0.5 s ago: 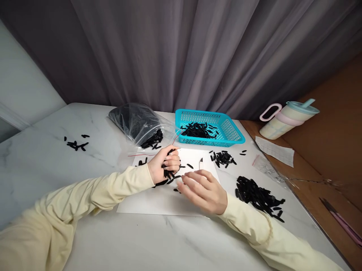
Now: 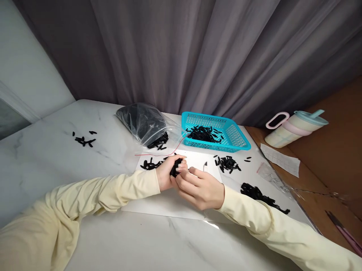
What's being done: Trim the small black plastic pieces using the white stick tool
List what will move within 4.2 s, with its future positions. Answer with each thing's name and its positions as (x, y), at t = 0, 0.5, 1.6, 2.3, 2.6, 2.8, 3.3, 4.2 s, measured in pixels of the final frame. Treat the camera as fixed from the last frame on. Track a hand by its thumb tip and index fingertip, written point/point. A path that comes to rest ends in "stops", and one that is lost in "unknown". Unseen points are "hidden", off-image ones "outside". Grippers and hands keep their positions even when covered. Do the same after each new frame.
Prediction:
left hand: (186, 157)/(178, 162) (185, 156)/(181, 159) (183, 154)/(176, 156) (183, 153)/(176, 156) (185, 154)/(177, 157) (187, 154)/(181, 158) (186, 147)/(182, 158) (182, 155)/(176, 158)
right hand: (181, 188)/(176, 185) (180, 173)/(177, 171) (186, 177)/(186, 183) (175, 182)/(184, 189) (171, 185)/(182, 188) (174, 179)/(182, 185) (174, 177)/(183, 184) (176, 176)/(181, 192)

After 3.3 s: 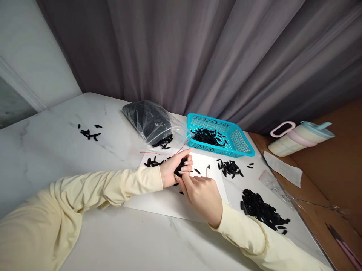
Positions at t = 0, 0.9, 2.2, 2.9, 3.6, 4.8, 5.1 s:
small black plastic piece: hidden hidden (192, 189) (198, 201) (197, 196) stops
left hand: (192, 148)/(188, 159) (187, 155)/(182, 159) (194, 209)/(177, 204) (195, 204)/(195, 201) (191, 195)/(192, 196) (195, 198)/(194, 195) (196, 198)/(196, 195)
right hand: (179, 177)/(186, 185) (179, 176)/(183, 192) (196, 192)/(197, 202) (202, 193)/(198, 196) (198, 187)/(210, 210) (201, 190)/(211, 213) (203, 191)/(210, 213)

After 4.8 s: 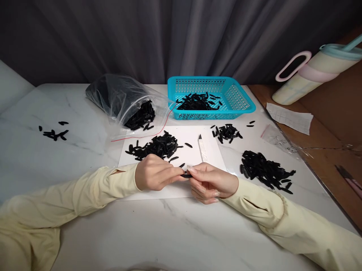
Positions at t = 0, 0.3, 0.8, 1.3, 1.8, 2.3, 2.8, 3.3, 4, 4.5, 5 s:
small black plastic piece: (187, 175) (187, 175) (187, 175) (186, 175) (187, 173) (198, 143) hidden hidden hidden hidden hidden
left hand: (183, 177)/(183, 173) (183, 177)/(184, 173) (182, 176)/(184, 172) (184, 177)/(186, 171) (182, 174)/(186, 170) (185, 171)/(186, 159) (186, 174)/(186, 152) (181, 170)/(185, 150) (185, 177)/(190, 151) (186, 177)/(181, 169) (182, 171)/(182, 172)
right hand: (188, 168)/(202, 189) (189, 168)/(201, 189) (189, 164)/(202, 188) (189, 167)/(200, 186) (188, 166)/(195, 182) (199, 135)/(208, 149) (188, 152)/(184, 155) (177, 169)/(170, 172) (172, 175)/(178, 185) (187, 161)/(192, 181) (189, 163)/(197, 190)

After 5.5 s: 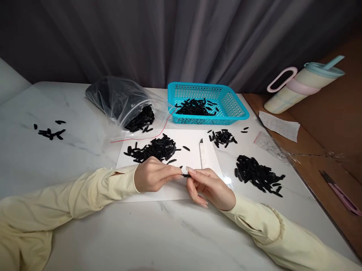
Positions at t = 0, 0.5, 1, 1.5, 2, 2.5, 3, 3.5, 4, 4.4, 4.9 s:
handful of black plastic pieces: hidden hidden hidden hidden hidden hidden (163, 175) (160, 194) (160, 190) (161, 193) (163, 188)
small black plastic piece: (186, 175) (187, 176) (187, 177) (186, 176) (186, 175) (185, 175) (185, 168) (187, 175) (188, 181) (188, 186) (186, 176)
left hand: (178, 176)/(181, 176) (177, 176)/(183, 176) (179, 178)/(184, 176) (179, 178)/(184, 174) (179, 177)/(186, 172) (179, 176)/(186, 172) (184, 174)/(192, 174) (188, 179)/(184, 193) (188, 184)/(188, 195) (188, 177)/(183, 198) (188, 168)/(174, 186)
right hand: (187, 167)/(197, 197) (189, 169)/(195, 199) (190, 171)/(194, 194) (189, 173)/(195, 193) (189, 170)/(195, 192) (189, 173)/(195, 194) (187, 172)/(188, 189) (194, 170)/(188, 185) (193, 184)/(190, 198) (190, 189)/(187, 199) (204, 155)/(206, 151)

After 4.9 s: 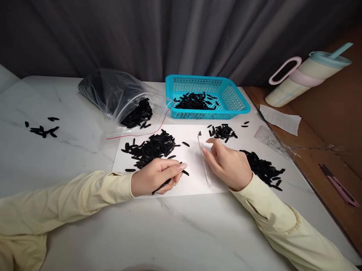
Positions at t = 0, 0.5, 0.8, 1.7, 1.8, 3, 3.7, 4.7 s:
white stick craft knife: (204, 158) (204, 158) (203, 162) (241, 152) (238, 156) (245, 154) (247, 168) (256, 173)
right hand: (204, 150)/(206, 146) (221, 150)/(209, 145) (211, 155)/(200, 151) (208, 157)/(215, 163) (205, 162)/(210, 166) (203, 160)/(206, 166) (195, 172)/(197, 173) (196, 172)/(208, 183)

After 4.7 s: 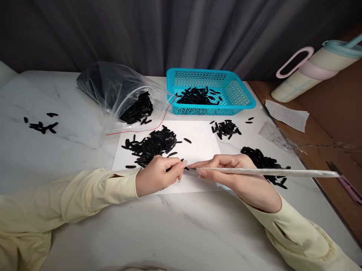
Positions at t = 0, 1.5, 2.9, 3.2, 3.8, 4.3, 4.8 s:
white stick craft knife: (263, 172) (230, 214) (269, 182) (274, 174) (276, 184) (276, 191) (240, 219)
left hand: (185, 163)/(177, 181) (185, 158)/(180, 176) (184, 157)/(181, 174) (185, 158)/(180, 176) stops
right hand: (198, 169)/(211, 181) (200, 172)/(193, 175) (199, 166)/(207, 178) (201, 163)/(212, 176) (201, 170)/(210, 181) (200, 172)/(205, 182) (201, 175)/(191, 173)

